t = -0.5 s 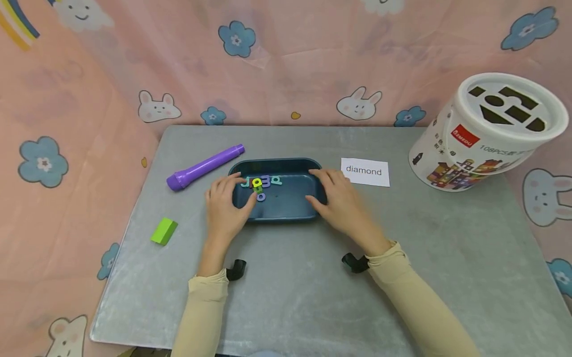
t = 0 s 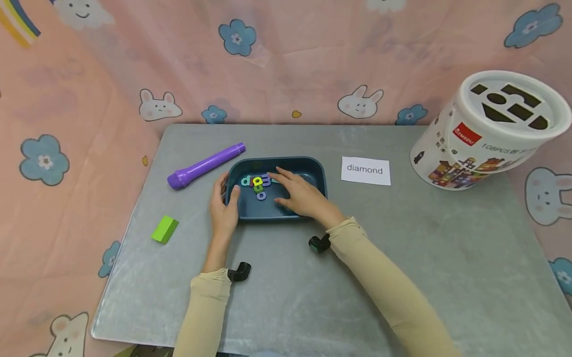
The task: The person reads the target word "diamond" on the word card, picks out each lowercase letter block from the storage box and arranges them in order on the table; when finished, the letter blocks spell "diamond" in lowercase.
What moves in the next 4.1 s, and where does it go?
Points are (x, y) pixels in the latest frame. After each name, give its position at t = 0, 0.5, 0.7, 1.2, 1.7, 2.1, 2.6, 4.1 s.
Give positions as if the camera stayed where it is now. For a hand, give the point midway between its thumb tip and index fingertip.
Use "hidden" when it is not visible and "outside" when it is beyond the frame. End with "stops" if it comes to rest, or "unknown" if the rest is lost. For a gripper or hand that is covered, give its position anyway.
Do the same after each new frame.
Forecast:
teal letter d: (279, 184) (281, 189) (282, 191) (285, 187) (337, 178) (338, 200) stops
right hand: (280, 187) (284, 188) (287, 190) (292, 188) (341, 179) (347, 196) (344, 196) (259, 192)

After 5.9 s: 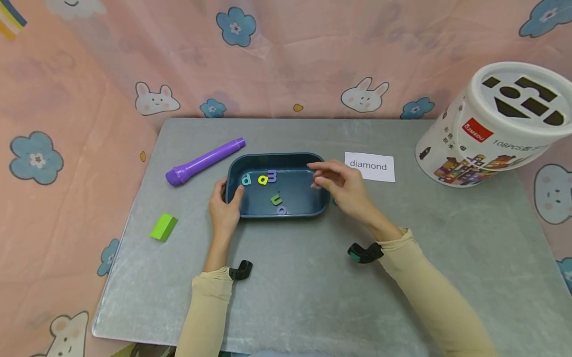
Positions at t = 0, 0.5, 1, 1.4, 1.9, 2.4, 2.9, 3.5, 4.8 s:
red letter i: (314, 178) (346, 181) (349, 199) stops
yellow letter a: (263, 179) (263, 179) (263, 179) (263, 179) (263, 179) (263, 179) (263, 178) (273, 191) (353, 178)
right hand: (319, 177) (350, 178) (357, 193) (354, 195) (345, 187) (290, 200) (267, 192) (275, 191) (359, 178)

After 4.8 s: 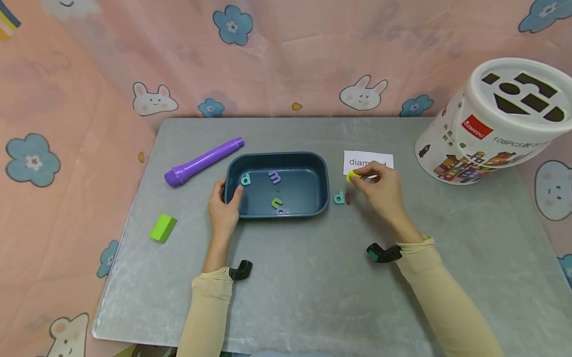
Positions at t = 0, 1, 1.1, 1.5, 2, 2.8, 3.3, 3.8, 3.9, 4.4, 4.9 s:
yellow letter a: (352, 177) (357, 199) stops
purple letter m: (274, 178) (274, 178) (274, 178) (274, 178) (274, 178) (273, 177) (275, 180) (283, 182) (283, 183) (291, 182) (353, 184)
right hand: (358, 177) (365, 196) (365, 195) (366, 195) (343, 181) (281, 187) (280, 181) (287, 185) (287, 186) (290, 181) (355, 180)

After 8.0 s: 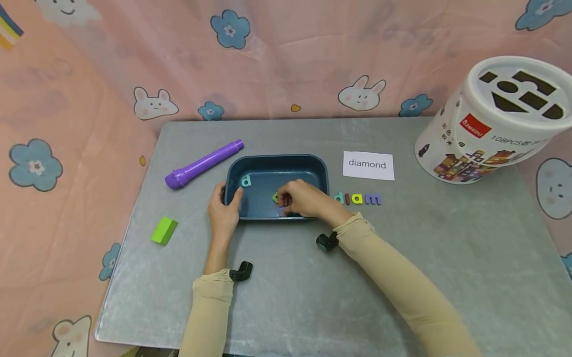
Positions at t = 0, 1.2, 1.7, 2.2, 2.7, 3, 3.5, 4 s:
purple letter o: (282, 210) (361, 177) (388, 185) (387, 199) stops
right hand: (289, 211) (364, 178) (392, 186) (394, 196) (394, 193) (372, 188) (298, 197) (281, 200)

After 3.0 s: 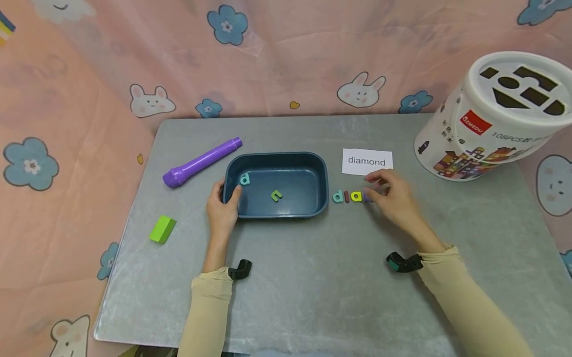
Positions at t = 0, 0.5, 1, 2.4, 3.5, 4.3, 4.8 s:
green letter n: (276, 195) (276, 195) (276, 195) (336, 181) (400, 196) stops
right hand: (372, 185) (297, 195) (280, 198) (340, 184) (402, 196) (346, 183) (276, 191)

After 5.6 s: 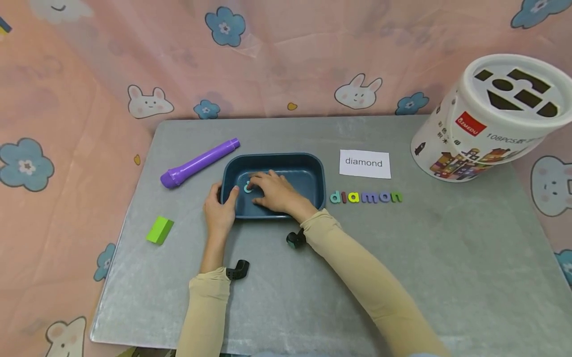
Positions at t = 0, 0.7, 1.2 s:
teal letter d: (248, 187) (287, 187) (356, 185)
right hand: (259, 196) (296, 194) (355, 185)

